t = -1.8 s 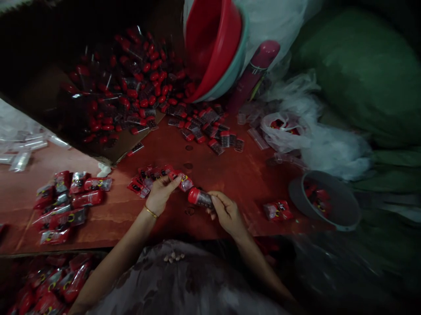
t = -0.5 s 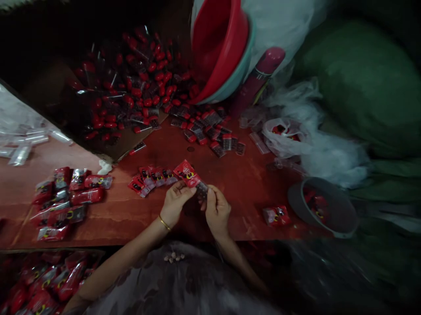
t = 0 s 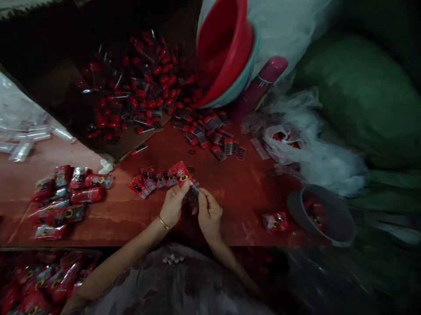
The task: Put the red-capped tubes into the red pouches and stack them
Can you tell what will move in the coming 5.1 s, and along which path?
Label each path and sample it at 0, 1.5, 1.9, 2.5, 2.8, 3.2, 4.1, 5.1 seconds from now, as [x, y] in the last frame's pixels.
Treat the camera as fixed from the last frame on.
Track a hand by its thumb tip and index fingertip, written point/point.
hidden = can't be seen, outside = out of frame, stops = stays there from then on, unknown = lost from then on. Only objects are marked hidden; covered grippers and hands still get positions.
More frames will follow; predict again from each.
red printed pouch: [182, 174] [157, 180] [26, 181] stops
red-capped clear tube: [190, 184] [160, 183] hidden hidden hidden hidden hidden hidden
red printed pouch: hidden hidden [167, 179] [172, 178] [170, 177] [172, 166] [179, 169] [186, 176]
red-capped clear tube: hidden hidden hidden [203, 170] [203, 171] [207, 171] [207, 171] [207, 195]
left hand: [190, 183]/[198, 190] [165, 182]/[167, 182] [27, 195]/[59, 182] [169, 181]/[170, 172] [169, 178]/[172, 172] [169, 174]/[164, 159] [179, 173]/[179, 175] [185, 173]/[182, 176]
right hand: [201, 194]/[195, 191] [185, 180]/[186, 180] unknown

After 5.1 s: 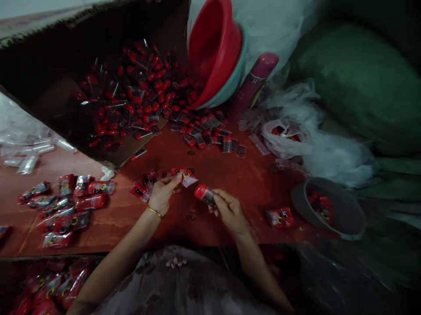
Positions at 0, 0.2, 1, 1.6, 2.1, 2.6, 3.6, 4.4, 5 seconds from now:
red printed pouch: [184, 178] [187, 182] [183, 175] [178, 173] [141, 184] [57, 207] stops
red-capped clear tube: [206, 195] [203, 198] [194, 187] [185, 182] [144, 185] hidden hidden hidden hidden
red printed pouch: hidden hidden hidden hidden hidden hidden [174, 172] [185, 178] [176, 176]
left hand: [183, 175]/[181, 178] [185, 178]/[184, 182] [189, 183]/[187, 185] [186, 182]/[189, 184] [146, 190]/[148, 192] [118, 188]/[122, 183] unknown
right hand: [214, 195]/[206, 195] [210, 196]/[203, 199] [201, 190]/[194, 191] [191, 191]/[190, 192] [171, 165]/[175, 161] [188, 160]/[190, 146] [183, 178]/[180, 185] [194, 179]/[190, 188] [214, 192]/[211, 186]

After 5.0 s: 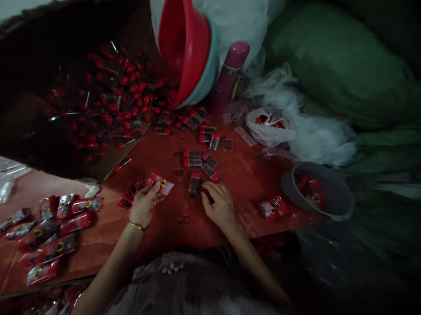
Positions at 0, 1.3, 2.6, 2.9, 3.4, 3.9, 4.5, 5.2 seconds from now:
red printed pouch: [160, 184] [172, 186] [170, 181] [164, 179] [141, 193] hidden hidden hidden
red-capped clear tube: [195, 184] [188, 201] [181, 193] [174, 187] [145, 194] hidden hidden hidden
red printed pouch: hidden hidden hidden hidden hidden [143, 191] [159, 182] [163, 179]
red-capped clear tube: [210, 172] [210, 172] [210, 172] [210, 172] [210, 172] [195, 178] stops
left hand: [162, 183]/[158, 186] [177, 190]/[179, 187] [179, 188]/[182, 189] [175, 184]/[185, 188] [147, 193]/[158, 194] [129, 195]/[126, 186] [160, 183]/[162, 175] [164, 183]/[164, 184]
right hand: [203, 193]/[199, 187] [190, 205]/[193, 212] [181, 197]/[180, 198] [182, 194]/[178, 194] [163, 191]/[170, 197] [201, 184]/[194, 175] [167, 185]/[167, 185] [174, 177]/[170, 183]

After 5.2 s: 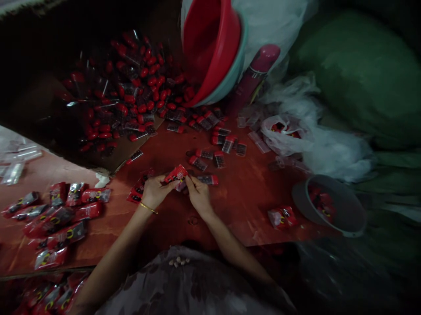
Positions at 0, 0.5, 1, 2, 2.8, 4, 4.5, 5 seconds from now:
red printed pouch: [176, 177] [185, 180] [184, 180] [180, 179] [186, 183] stops
red-capped clear tube: [208, 180] [208, 180] [208, 180] [212, 188] [211, 202] [217, 190] [222, 188] [226, 193]
left hand: [177, 181]/[176, 182] [170, 175]/[166, 163] [183, 182]/[182, 178] [181, 178]/[176, 181] [187, 182]/[184, 183] stops
right hand: [188, 176]/[182, 182] [193, 179]/[193, 191] [188, 182]/[186, 192] [215, 193]/[211, 186] [216, 204]/[212, 202] [212, 192]/[215, 193] [227, 187]/[223, 191] [231, 190]/[224, 200]

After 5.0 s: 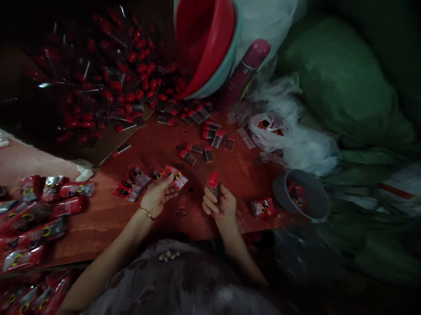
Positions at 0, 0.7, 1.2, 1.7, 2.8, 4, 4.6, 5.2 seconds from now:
red printed pouch: [175, 177] [176, 178] [177, 179] [175, 178] [178, 179] [177, 177] [177, 173] [181, 171]
red-capped clear tube: [214, 186] [204, 190] [198, 194] [196, 194] [197, 195] [195, 189] [192, 187] [189, 185]
left hand: [176, 174]/[174, 177] [177, 174]/[176, 177] [179, 175]/[176, 178] [177, 175]/[174, 179] [175, 174]/[176, 179] [189, 184]/[187, 185] [186, 181]/[185, 182] [185, 180]/[187, 183]
right hand: [219, 182]/[212, 192] [212, 194]/[207, 185] [201, 200]/[199, 189] [200, 199]/[197, 190] [201, 200]/[199, 191] [197, 197]/[197, 184] [191, 195]/[195, 182] [188, 191]/[185, 196]

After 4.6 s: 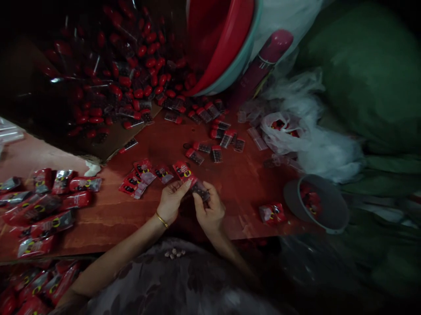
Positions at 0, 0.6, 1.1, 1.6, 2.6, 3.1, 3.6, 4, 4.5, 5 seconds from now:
red printed pouch: [184, 173] [188, 170] [189, 168] [171, 162] [174, 187] [177, 188] stops
red-capped clear tube: [199, 188] [196, 186] [196, 184] [200, 189] [204, 182] [206, 187] [205, 204] [199, 204] [197, 206] [196, 206]
left hand: [193, 182]/[191, 183] [192, 181]/[193, 183] [192, 181]/[194, 185] [174, 160]/[174, 161] [174, 185]/[173, 186] [173, 186]/[174, 186] [176, 186]/[176, 186] [173, 188]/[176, 186] [173, 186]/[175, 186] [175, 188]/[172, 193]
right hand: [197, 196]/[202, 183] [194, 192]/[191, 196] [195, 191]/[192, 193] [200, 192]/[198, 190] [199, 186]/[189, 178] [215, 190]/[208, 181] [211, 206]/[208, 218] [205, 206]/[203, 218] [202, 207]/[200, 220] [198, 212]/[195, 220]

